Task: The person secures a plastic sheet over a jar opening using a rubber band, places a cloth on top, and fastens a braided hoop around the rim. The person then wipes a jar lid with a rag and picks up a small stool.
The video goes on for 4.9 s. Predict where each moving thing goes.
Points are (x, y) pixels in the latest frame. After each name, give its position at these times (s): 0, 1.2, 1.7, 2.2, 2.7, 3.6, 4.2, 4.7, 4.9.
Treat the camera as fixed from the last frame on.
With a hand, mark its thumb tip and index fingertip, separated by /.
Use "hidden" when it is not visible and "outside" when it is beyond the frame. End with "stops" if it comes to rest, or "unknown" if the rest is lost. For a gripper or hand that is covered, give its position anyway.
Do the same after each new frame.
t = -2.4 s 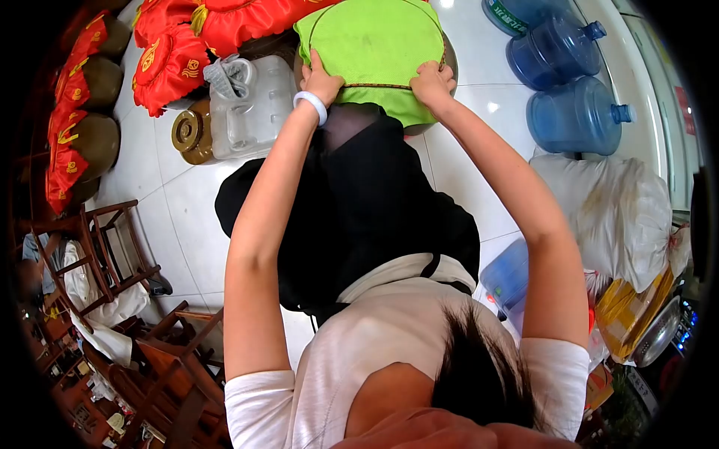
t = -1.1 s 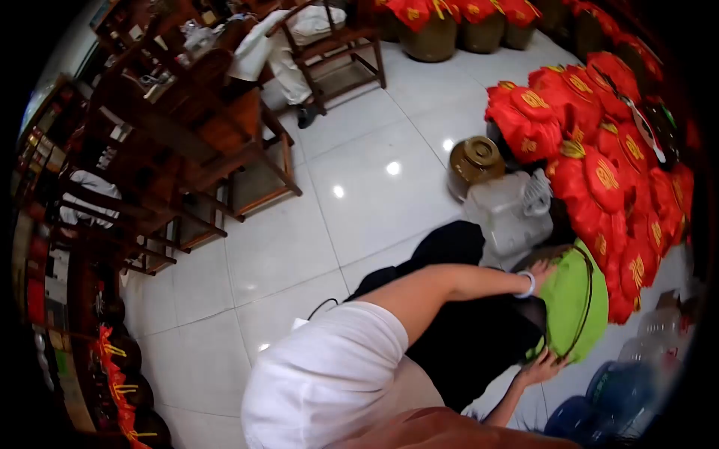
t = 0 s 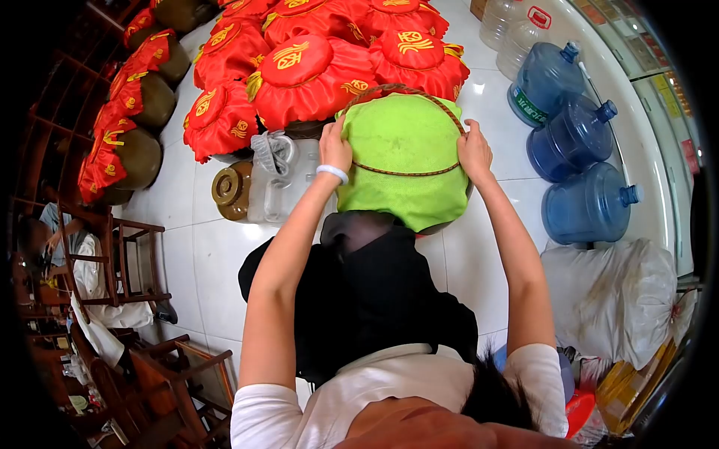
left hand: (339, 139)/(342, 120) (353, 170)/(351, 168) (372, 189)/(356, 174) (371, 188)/(359, 176) (371, 186)/(359, 177) (371, 186)/(360, 181) stops
right hand: (466, 136)/(467, 126) (453, 168)/(463, 163) (453, 179)/(463, 169) (451, 185)/(461, 172) (450, 185)/(457, 175) (446, 187)/(455, 181) (436, 196)/(450, 187) stops

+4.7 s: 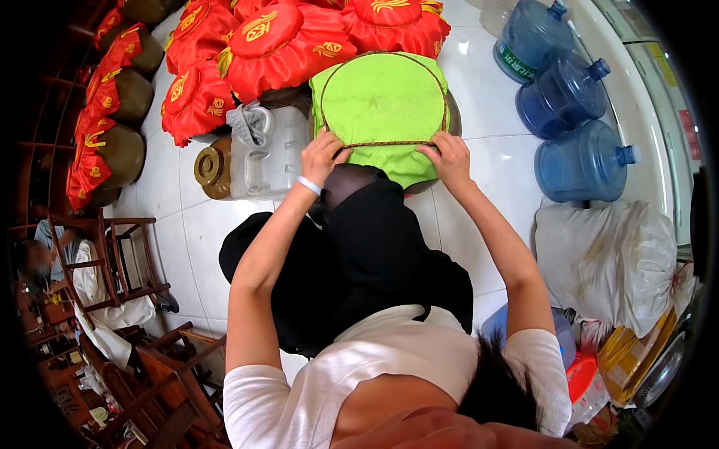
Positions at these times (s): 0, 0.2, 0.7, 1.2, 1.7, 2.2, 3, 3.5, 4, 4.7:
left hand: (350, 149)/(342, 144) (351, 149)/(341, 144) (352, 148)/(340, 145) (348, 151)/(343, 141) (348, 159)/(350, 145) (344, 158)/(350, 151) (361, 147)/(344, 150) (368, 149)/(345, 151) (367, 153)/(349, 151) (345, 156)/(348, 150)

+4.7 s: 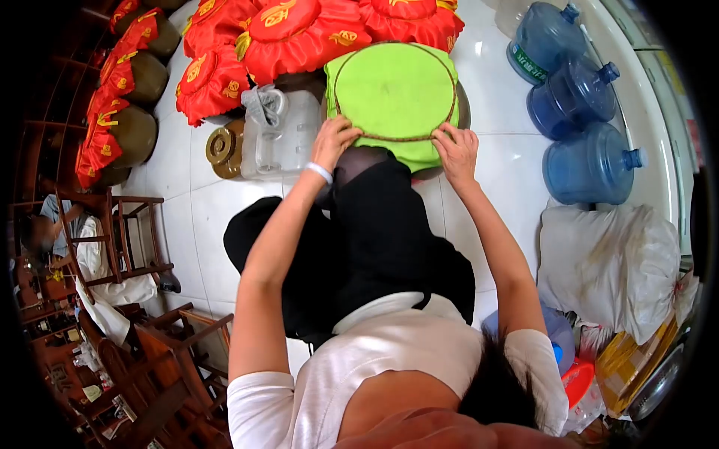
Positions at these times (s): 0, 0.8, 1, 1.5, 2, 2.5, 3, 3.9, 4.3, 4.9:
left hand: (355, 138)/(358, 131) (357, 137)/(354, 129) (354, 135)/(349, 124) (368, 135)/(340, 102) (368, 136)/(336, 96) (357, 126)/(335, 89) (358, 127)/(332, 89) (350, 111)/(333, 66) (367, 67)/(356, 48) (339, 57)/(339, 57)
right hand: (437, 140)/(437, 133) (434, 142)/(440, 125) (419, 129)/(446, 106) (404, 136)/(444, 102) (416, 133)/(448, 106) (451, 103)/(453, 89) (457, 102)/(458, 85) (444, 58)/(444, 48) (415, 47)/(413, 47) (393, 38)/(403, 42)

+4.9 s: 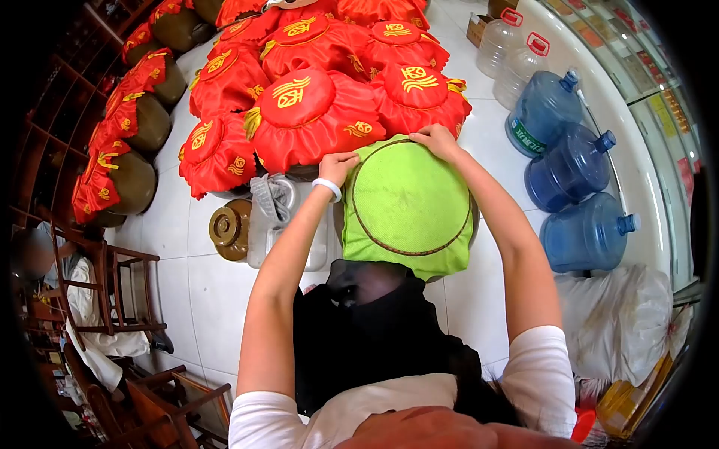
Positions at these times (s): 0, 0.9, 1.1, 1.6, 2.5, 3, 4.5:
left hand: (356, 156)/(354, 152) (346, 178)/(341, 172) (356, 204)/(349, 189) (367, 231)/(356, 191) (369, 238)/(350, 191) (357, 225)/(343, 230) (343, 179)/(340, 184)
right hand: (412, 137)/(419, 140) (449, 108)/(431, 116) (492, 123)/(455, 125) (461, 236)/(475, 203) (445, 244)/(471, 203) (383, 246)/(385, 239) (381, 246)/(370, 235)

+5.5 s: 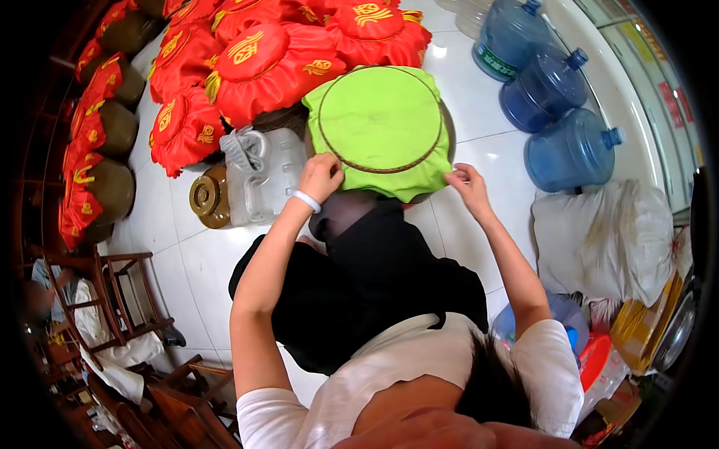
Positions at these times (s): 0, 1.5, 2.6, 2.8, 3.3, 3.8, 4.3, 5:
left hand: (340, 170)/(337, 167) (393, 171)/(386, 165) (362, 171)/(324, 125) (360, 171)/(320, 127) (355, 145)/(313, 106) (350, 128)/(320, 92) (352, 163)/(317, 111) (355, 168)/(318, 119)
right hand: (447, 175)/(456, 167) (443, 126)/(443, 131) (420, 161)/(443, 118) unknown

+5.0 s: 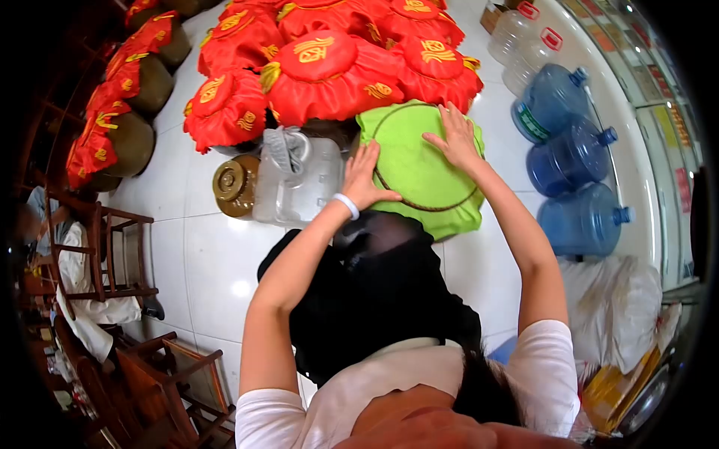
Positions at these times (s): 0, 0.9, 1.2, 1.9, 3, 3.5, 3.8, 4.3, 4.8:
grey rag: (284, 150) (284, 150) (284, 150) (284, 150) (284, 150) (280, 140) (254, 140) (237, 188) (311, 213)
left hand: (397, 198)/(375, 142) (396, 199)/(372, 147) (400, 202)/(370, 151) (395, 200)/(371, 158) (280, 176)/(271, 166) (295, 154)/(281, 132) (253, 143)/(245, 136) (227, 201)/(235, 183) (318, 247)/(293, 216)
right hand: (430, 135)/(444, 108) (443, 209)/(481, 176) (439, 206)/(476, 176) (440, 200)/(461, 176) (421, 219)/(399, 215) (400, 219)/(385, 216) (402, 221)/(387, 221) (302, 202)/(298, 191) (295, 214)/(293, 191)

